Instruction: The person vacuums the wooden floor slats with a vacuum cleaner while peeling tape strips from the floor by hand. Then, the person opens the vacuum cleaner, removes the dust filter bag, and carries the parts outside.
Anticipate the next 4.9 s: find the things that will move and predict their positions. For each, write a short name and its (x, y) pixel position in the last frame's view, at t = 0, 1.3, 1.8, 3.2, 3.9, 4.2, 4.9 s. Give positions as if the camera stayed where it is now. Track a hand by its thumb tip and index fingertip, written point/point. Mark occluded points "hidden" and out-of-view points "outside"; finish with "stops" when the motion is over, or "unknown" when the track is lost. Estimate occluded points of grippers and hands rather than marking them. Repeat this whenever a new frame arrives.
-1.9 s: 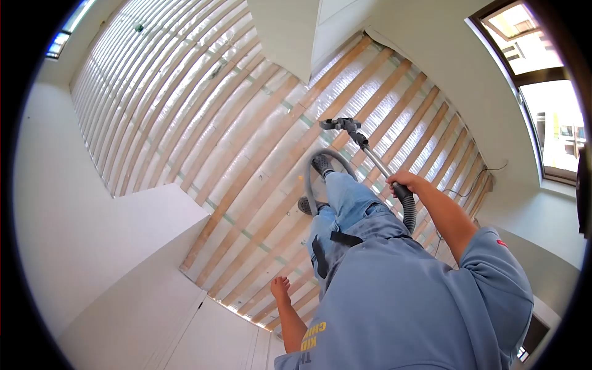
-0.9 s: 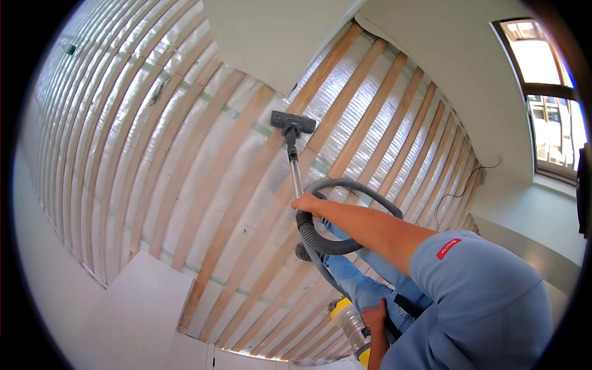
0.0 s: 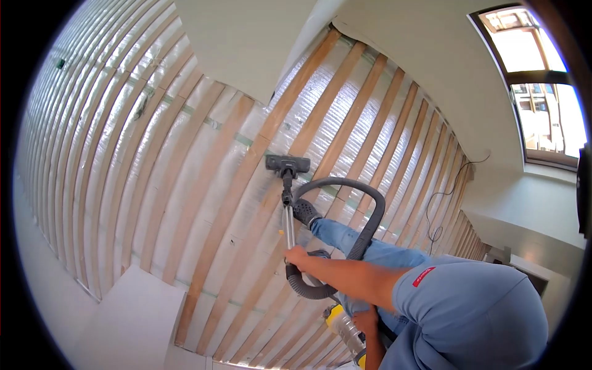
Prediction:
vacuum wand with floor nozzle and hose: (288, 201) (291, 202) (285, 246) (266, 235) (240, 317) (249, 280) (298, 223)
left hand: (370, 303)/(356, 316) (369, 303)/(349, 316) (352, 306)/(343, 319) (374, 262)/(380, 269) (375, 261)/(381, 267) (373, 264)/(380, 270) (374, 267)/(378, 275)
right hand: (283, 253)/(286, 257) (303, 238)/(311, 234) (333, 244)/(329, 234) (279, 206)/(267, 212) (245, 305)/(241, 298) (264, 260)/(250, 260) (344, 208)/(324, 203)

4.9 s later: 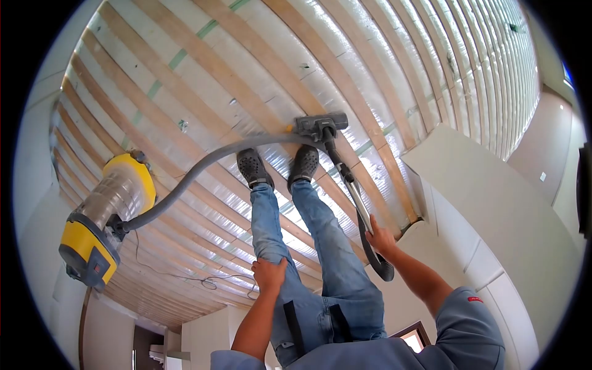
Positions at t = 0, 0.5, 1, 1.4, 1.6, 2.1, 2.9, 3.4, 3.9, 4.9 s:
vacuum wand with floor nozzle and hose: (346, 176) (293, 129) (210, 53) (225, 108) (245, 134) (218, 130) (172, 122) (228, 167) (201, 153) (100, 75)
left hand: (284, 260)/(261, 262) (275, 258)/(254, 260) (264, 257)/(244, 260) (253, 255)/(234, 257) (247, 253)/(230, 254) (236, 251)/(223, 253) (256, 261)/(240, 263) (265, 271)/(250, 274) (104, 289)/(99, 284) (60, 258)/(59, 256)
right hand: (368, 234)/(374, 214) (336, 182)/(334, 158) (250, 91)/(249, 71) (274, 158)/(269, 128) (293, 188)/(291, 158) (267, 173)/(261, 146) (216, 167)/(214, 141) (279, 211)/(283, 194) (241, 195)/(254, 187) (116, 94)/(127, 85)

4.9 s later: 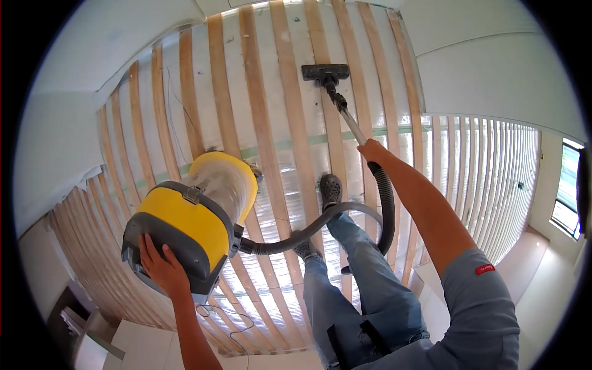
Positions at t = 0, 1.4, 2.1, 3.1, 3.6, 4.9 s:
vacuum wand with floor nozzle and hose: (341, 106) (315, 212) (262, 169) (240, 88) (285, 161) (383, 291)
left hand: (163, 245)/(146, 234) (162, 251)/(146, 243) (160, 250)/(145, 241) (156, 246)/(142, 236) (159, 252)/(139, 239) (166, 281)/(153, 264)
right hand: (358, 149)/(365, 150) (337, 259)/(345, 236) (290, 215)/(293, 200) (268, 122)/(271, 108) (330, 203)/(327, 181) (396, 338)/(403, 331)

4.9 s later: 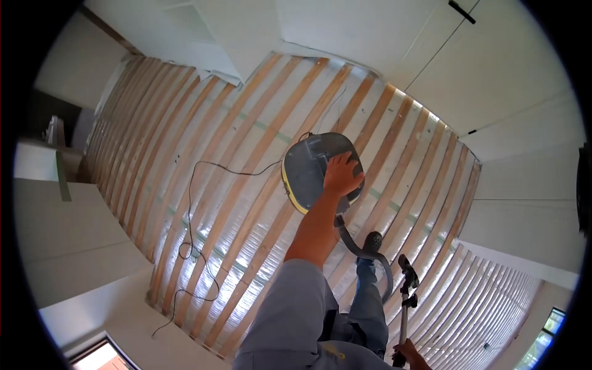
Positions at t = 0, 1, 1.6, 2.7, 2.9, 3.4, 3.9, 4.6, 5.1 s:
vacuum wand with floor nozzle and hose: (406, 301) outside outside outside outside outside outside outside (361, 368)
left hand: (362, 174)/(355, 162) (301, 315)/(297, 309) outside outside/(345, 368) outside outside outside (328, 358)/(342, 349) (360, 363)/(367, 350)
right hand: (393, 347)/(399, 345) outside outside outside outside outside outside outside outside

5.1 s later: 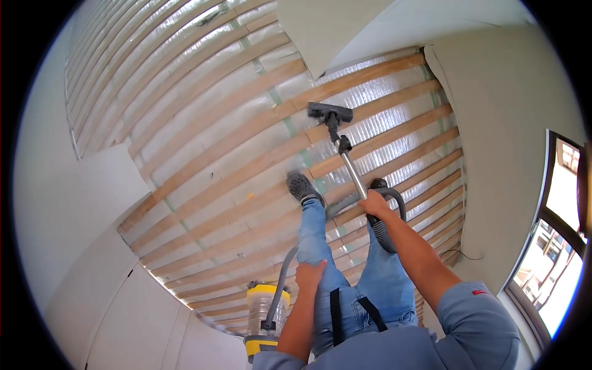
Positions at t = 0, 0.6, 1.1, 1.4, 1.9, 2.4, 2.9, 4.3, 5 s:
vacuum wand with floor nozzle and hose: (344, 151) (291, 149) (283, 110) (286, 103) (275, 88) (294, 81) (304, 93) (315, 116) (316, 117)
left hand: (325, 262)/(303, 267) (321, 257)/(303, 264) (341, 233)/(319, 246) (353, 232)/(332, 248) (355, 230)/(336, 246) (345, 224)/(329, 239) (323, 227)/(311, 240) (265, 107)/(262, 109) (271, 111)/(270, 110)
right hand: (360, 202)/(366, 196) (329, 186)/(335, 178) (333, 143)/(334, 135) (327, 134)/(329, 129) (318, 121)/(318, 121) (328, 117)/(329, 115) (344, 132)/(344, 128) (330, 145)/(333, 136) (348, 154)/(351, 146)

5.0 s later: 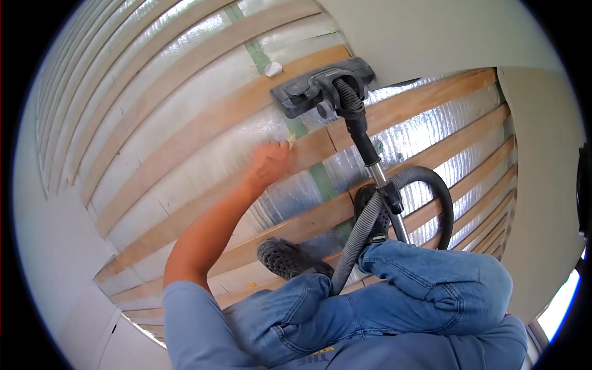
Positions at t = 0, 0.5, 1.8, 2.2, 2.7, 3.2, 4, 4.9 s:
vacuum wand with floor nozzle and hose: (376, 170) (376, 170) hidden (365, 140) (338, 201) (205, 239) (185, 242) (234, 198)
small white round scrap: (273, 69) (273, 69) (214, 71) (176, 228) (198, 275) (197, 277) (236, 285) (239, 278)
beige tape strip: (290, 142) (252, 69) (219, 74) (175, 218) hidden hidden hidden hidden
small yellow scrap: (251, 285) (251, 285) (251, 285) (251, 285) (251, 285) (251, 285) (251, 285) (237, 283)
left hand: (282, 153)/(280, 151) (250, 74)/(245, 75) (216, 75)/(216, 75) (174, 228)/(173, 228) (197, 283)/(198, 283) (196, 285)/(194, 286) (235, 295)/(233, 295) (238, 287)/(236, 287)

